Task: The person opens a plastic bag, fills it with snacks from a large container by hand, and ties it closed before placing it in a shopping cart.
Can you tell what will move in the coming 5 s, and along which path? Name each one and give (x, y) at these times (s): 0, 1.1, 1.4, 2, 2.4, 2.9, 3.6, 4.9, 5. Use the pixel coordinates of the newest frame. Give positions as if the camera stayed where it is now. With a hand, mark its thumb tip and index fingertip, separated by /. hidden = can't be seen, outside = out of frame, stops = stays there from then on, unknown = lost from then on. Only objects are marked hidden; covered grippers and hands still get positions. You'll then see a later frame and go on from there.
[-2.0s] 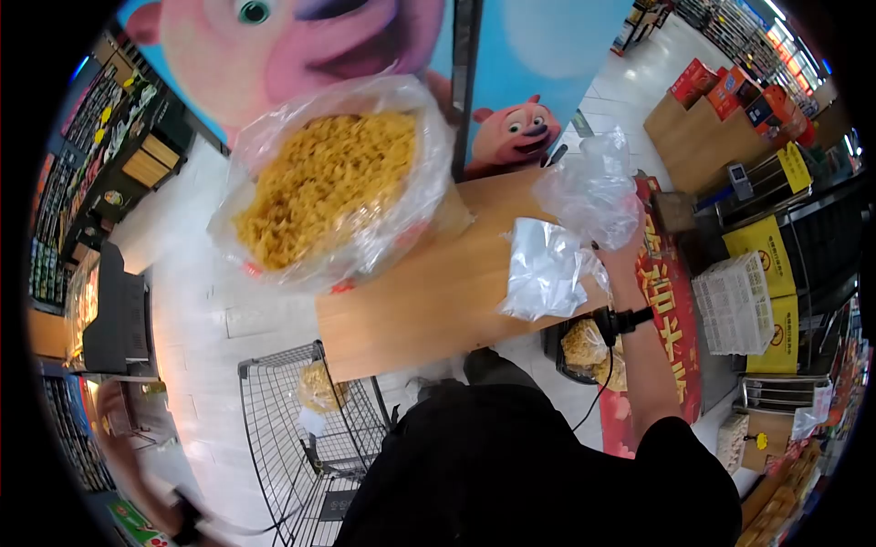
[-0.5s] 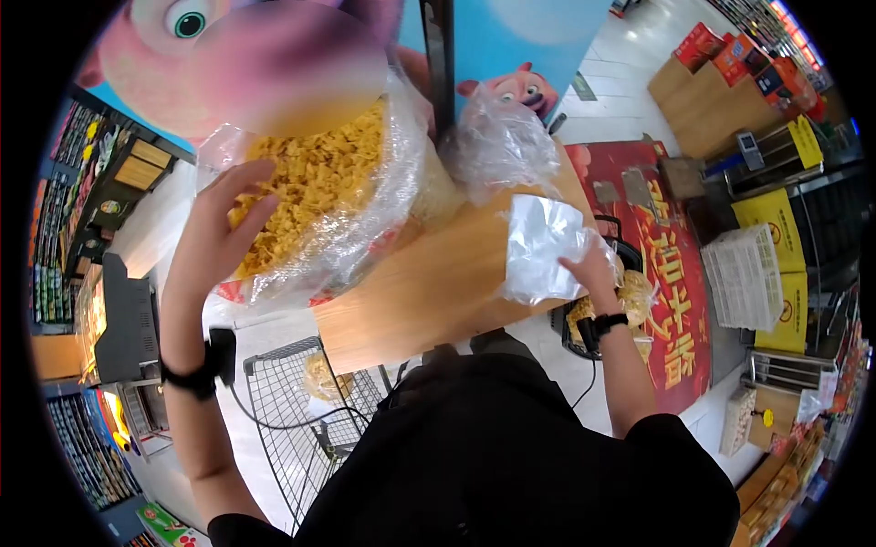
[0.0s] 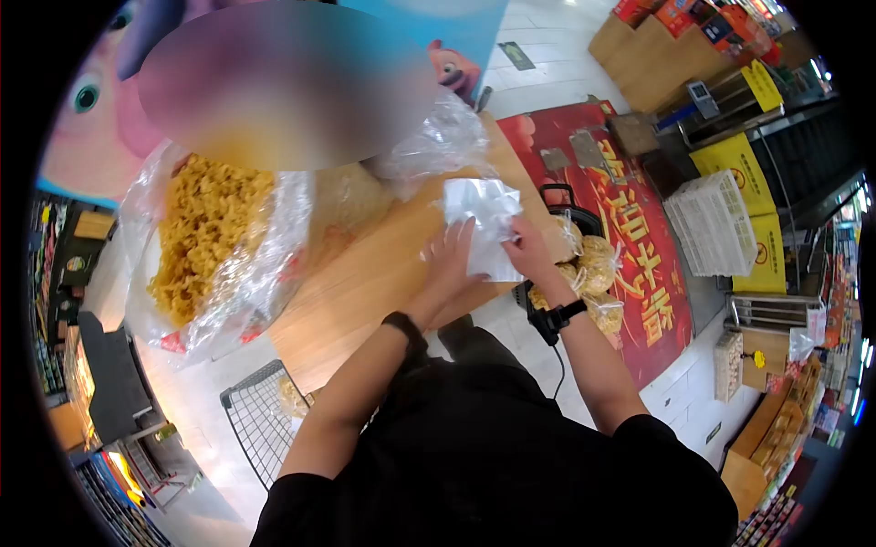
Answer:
clear plastic bag: (486, 230) (382, 290) (391, 296) (512, 292) (469, 326) (410, 284) (387, 323) (359, 307) (349, 311)
left hand: (480, 252)/(472, 229) (351, 347)/(335, 346) (375, 339)/(353, 275) (491, 307)/(491, 305) (479, 309)/(447, 321) (328, 330)/(324, 338) (361, 340)/(360, 330) (342, 343)/(335, 323) (333, 340)/(326, 323)
right hand: (501, 242)/(502, 221) (409, 288)/(406, 290) (424, 322)/(420, 310) (582, 285)/(627, 267) (498, 303)/(497, 316) (501, 273)/(511, 277) (378, 342)/(364, 331) (372, 337)/(360, 320) (322, 384)/(304, 357)

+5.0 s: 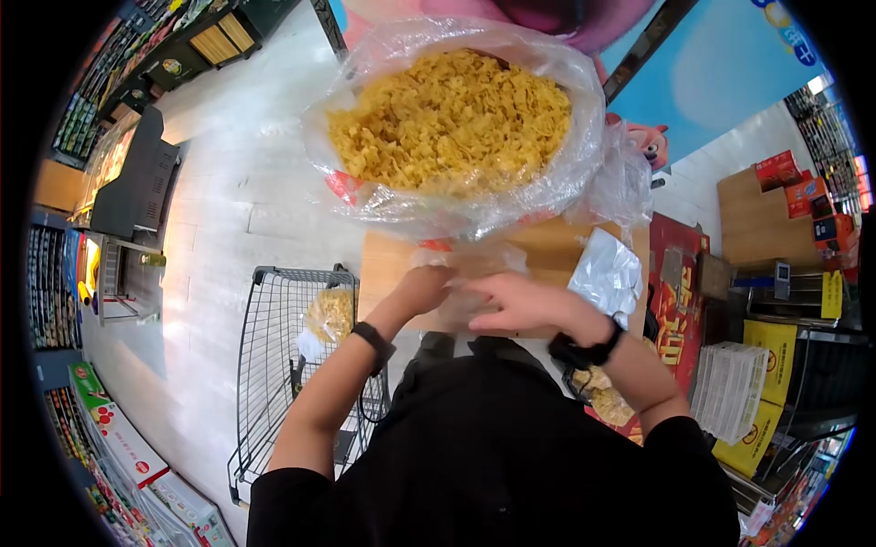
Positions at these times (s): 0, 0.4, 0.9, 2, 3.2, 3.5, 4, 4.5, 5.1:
clear plastic bag: (468, 278) (473, 284) (467, 281) (464, 284) (470, 283) (469, 283) (473, 283) (483, 289) (486, 295)
handful of yellow snack strips: hidden hidden hidden (466, 79) hidden hidden hidden hidden (493, 292)
left hand: (452, 293)/(454, 275) (434, 298)/(433, 286) (430, 298)/(427, 288) (427, 307)/(425, 286) (441, 301)/(430, 276) (436, 292)/(421, 266) (440, 293)/(436, 285) (440, 287)/(437, 284) (441, 290)/(449, 287)
right hand: (477, 327)/(467, 294) (485, 189)/(455, 104) (496, 156)/(453, 124) (481, 83)/(446, 33) unknown

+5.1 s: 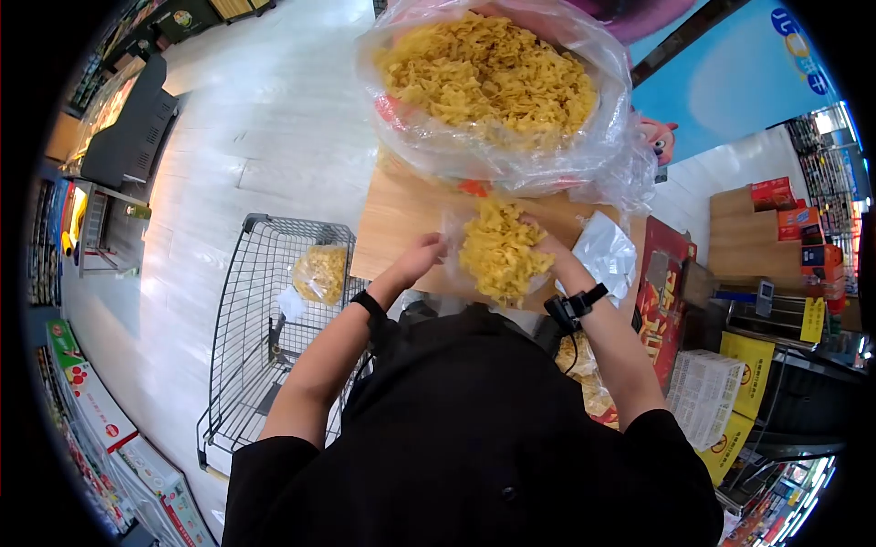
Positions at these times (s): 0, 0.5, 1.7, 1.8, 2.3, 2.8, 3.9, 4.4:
clear plastic bag: (490, 257) (490, 253) (494, 230) (494, 229) (479, 239) (449, 247) (449, 254) (481, 235)
handful of yellow snack strips: (502, 250) (482, 249) (495, 226) (493, 226) (476, 240) (445, 245) (448, 250) (482, 232)
left hand: (445, 247)/(453, 246) (441, 231)/(449, 232) (424, 186)/(425, 202) (429, 188)/(432, 202) (422, 222)/(431, 227) (426, 229)/(434, 224) (421, 265)/(412, 241) (469, 249)/(458, 230)
right hand: (507, 247)/(492, 216) (494, 250)/(485, 231) (517, 251)/(510, 202) (519, 252)/(514, 199) (515, 260)/(513, 257) (483, 206)/(481, 201) (485, 250)/(480, 230) (504, 265)/(504, 242)

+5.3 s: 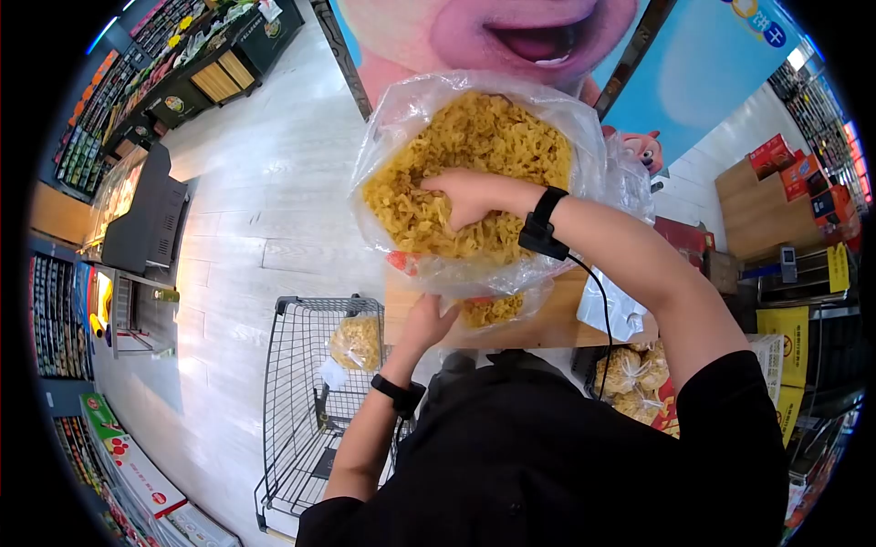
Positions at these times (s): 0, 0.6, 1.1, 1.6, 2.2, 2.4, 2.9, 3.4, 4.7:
clear plastic bag: (495, 306) (496, 294) (499, 295) (500, 296) (506, 296) (507, 296) (485, 294) (500, 295) (507, 286)
handful of yellow snack strips: (491, 309) (490, 294) (493, 295) (494, 297) (499, 297) (501, 295) (482, 294) hidden hidden
handful of yellow snack strips: hidden hidden (456, 139) (467, 124) (509, 73) (514, 107) (573, 285) (486, 292) hidden
left hand: (459, 309)/(441, 281) (458, 308)/(442, 283) (464, 312)/(452, 288) (457, 298)/(451, 299) (466, 286)/(470, 287) (468, 287)/(473, 277) (465, 290)/(468, 267) (464, 293)/(465, 268) (459, 287)/(454, 262)
right hand: (453, 229)/(425, 187) (457, 152)/(439, 112) (467, 169)/(450, 116) (488, 117)/(473, 80) (511, 72)/(509, 36) (516, 102)/(516, 71) (576, 273)/(560, 237) (482, 273)/(479, 268) (487, 122)/(484, 77)

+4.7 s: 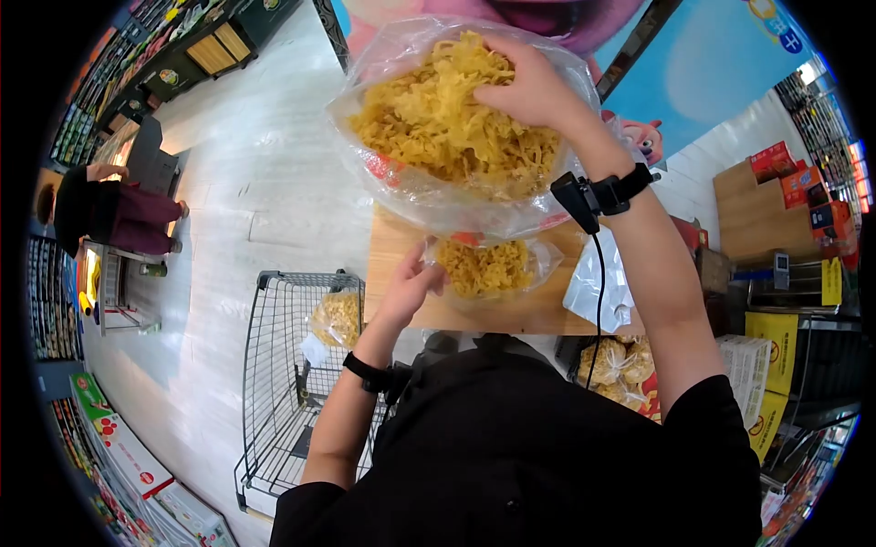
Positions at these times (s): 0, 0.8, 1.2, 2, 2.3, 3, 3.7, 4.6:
clear plastic bag: (490, 268) (493, 272) (492, 272) (480, 274) (472, 272) (484, 272) (490, 279) (491, 276)
handful of yellow snack strips: (463, 89) (514, 98) (596, 185) (470, 270) hidden hidden hidden hidden
left hand: (439, 266)/(436, 240) (443, 267)/(442, 243) (446, 271)/(441, 241) (443, 290)/(443, 244) (433, 286)/(432, 238) (433, 278)/(423, 233) (460, 279)/(453, 237) (451, 283)/(449, 241)
right hand: (475, 92)/(475, 46) (552, 59)/(539, 45) (652, 188)/(618, 163) (469, 260)/(472, 242) (479, 249)/(482, 221) (528, 295)/(531, 259) (494, 280)/(482, 257) (506, 273)/(500, 262)

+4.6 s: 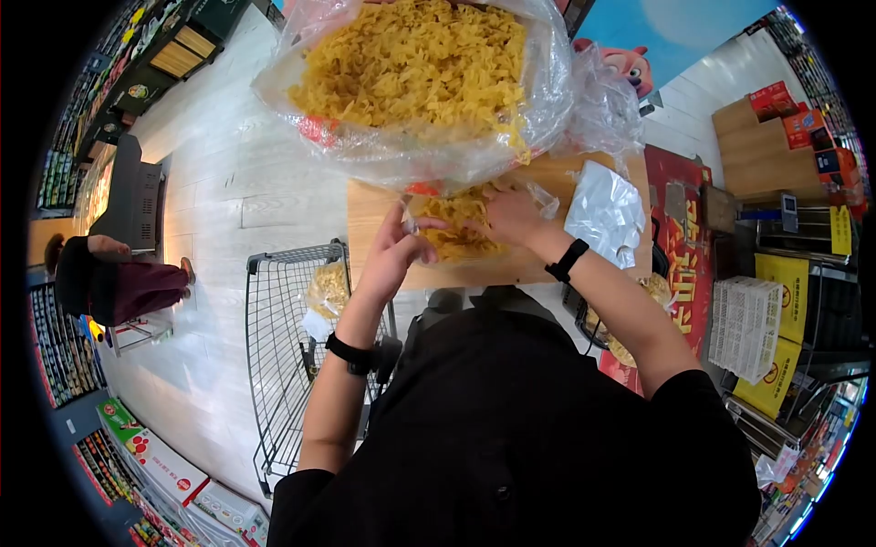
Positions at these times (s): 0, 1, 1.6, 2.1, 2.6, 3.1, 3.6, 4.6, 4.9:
clear plastic bag: (468, 227) (481, 226) (484, 222) (481, 231) (479, 229) (474, 229) (477, 228) (455, 228) (449, 229)
left hand: (420, 240)/(414, 194) (415, 240)/(419, 195) (408, 239)/(420, 196) (416, 246)/(426, 201) (411, 240)/(420, 196) (407, 234)/(418, 194) (406, 240)/(406, 196) (386, 243)/(385, 202) (386, 250)/(385, 208)
right hand: (488, 221)/(480, 210) (456, 247)/(429, 222) (441, 252)/(437, 245) (487, 240)/(476, 218) (471, 229)/(456, 219) (470, 227)/(458, 196) (554, 213)/(558, 199) (518, 151)/(533, 132) (492, 107)/(486, 82)

